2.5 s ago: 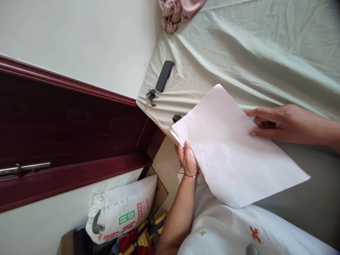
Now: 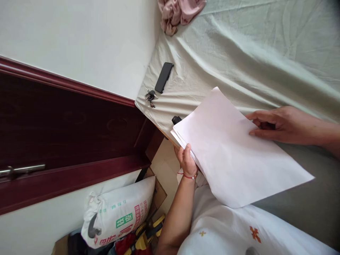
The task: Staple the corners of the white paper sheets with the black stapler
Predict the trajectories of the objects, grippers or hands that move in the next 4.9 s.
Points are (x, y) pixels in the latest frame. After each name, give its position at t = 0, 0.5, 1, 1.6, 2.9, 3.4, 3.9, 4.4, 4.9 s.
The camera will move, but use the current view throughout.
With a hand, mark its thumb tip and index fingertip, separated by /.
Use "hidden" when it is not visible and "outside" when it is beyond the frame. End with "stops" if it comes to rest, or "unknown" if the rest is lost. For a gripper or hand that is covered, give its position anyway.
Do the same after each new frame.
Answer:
stack of white paper sheets: (234, 150) (242, 151) (241, 152) (196, 106) (225, 107) (224, 117) (236, 126) (243, 137) (255, 164)
left hand: (188, 144)/(188, 138) (190, 143)/(189, 138) (198, 143)/(196, 137) (170, 132)/(178, 126) (183, 144)/(172, 133) (188, 149)/(186, 142) (184, 152)/(177, 146) (191, 156)/(191, 149) (192, 156)/(195, 151)

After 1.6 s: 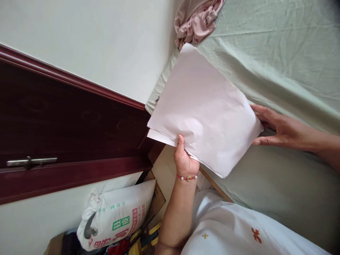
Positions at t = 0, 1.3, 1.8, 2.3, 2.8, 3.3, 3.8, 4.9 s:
stack of white paper sheets: (203, 112) (228, 113) (227, 123) (238, 131) (244, 141) (255, 167) (255, 163) hidden
left hand: (179, 132)/(185, 128) (189, 145)/(180, 134) (193, 150)/(191, 144) (189, 152)/(183, 147) (196, 157)/(196, 150) (196, 157)/(199, 152) (196, 150)/(199, 152) unknown
right hand: (253, 142)/(244, 107) (262, 128)/(261, 119) (256, 134)/(254, 128) (264, 136)/(254, 127) (270, 140)/(249, 129) (259, 136)/(249, 134) (260, 142)/(252, 141) unknown

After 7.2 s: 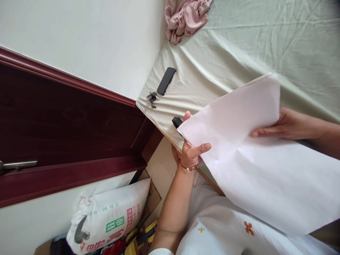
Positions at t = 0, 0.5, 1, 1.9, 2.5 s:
stack of white paper sheets: (255, 156) (258, 161) (260, 162) (241, 146) (213, 132)
left hand: (211, 143)/(186, 113) (209, 154)/(194, 117) (206, 134)/(195, 116) (187, 132)/(194, 129) (171, 134)/(174, 127)

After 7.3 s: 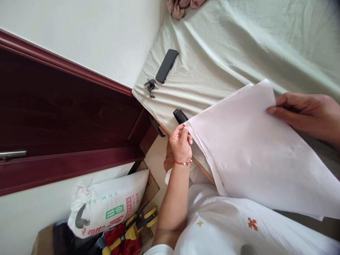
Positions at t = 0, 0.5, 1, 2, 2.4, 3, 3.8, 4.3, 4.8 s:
stack of white paper sheets: (255, 152) (254, 151) (257, 153) (249, 145) (250, 145) (259, 145) (259, 147) (256, 147) (259, 151)
left hand: (190, 124)/(187, 125) (192, 125)/(190, 126) (192, 128)/(192, 126) (191, 127)/(189, 128) (191, 125)/(190, 128) (193, 120)/(192, 123) (197, 119)/(195, 121) stops
right hand: (268, 113)/(269, 112) (267, 112)/(270, 115) (267, 112)/(270, 115) (265, 113)/(268, 110) (267, 111)/(281, 120) (270, 105)/(272, 110) (270, 106)/(269, 112) stops

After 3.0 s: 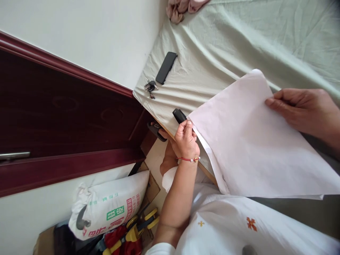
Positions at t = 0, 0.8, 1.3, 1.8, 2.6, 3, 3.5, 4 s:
stack of white paper sheets: (255, 142) (256, 144) (253, 144) (255, 148) (240, 132) (241, 134) (249, 145) (249, 146)
left hand: (191, 119)/(190, 122) (195, 118)/(193, 120) (195, 118)/(194, 121) (194, 118)/(196, 120) (181, 118)/(184, 120) (179, 118)/(180, 118) (197, 132)/(186, 111) (189, 127)/(193, 123)
right hand: (265, 103)/(268, 108) (266, 104)/(265, 110) (265, 106)/(264, 113) (267, 106)/(264, 112) (257, 114)/(261, 91) (264, 113)/(253, 116) (264, 120)/(266, 125) unknown

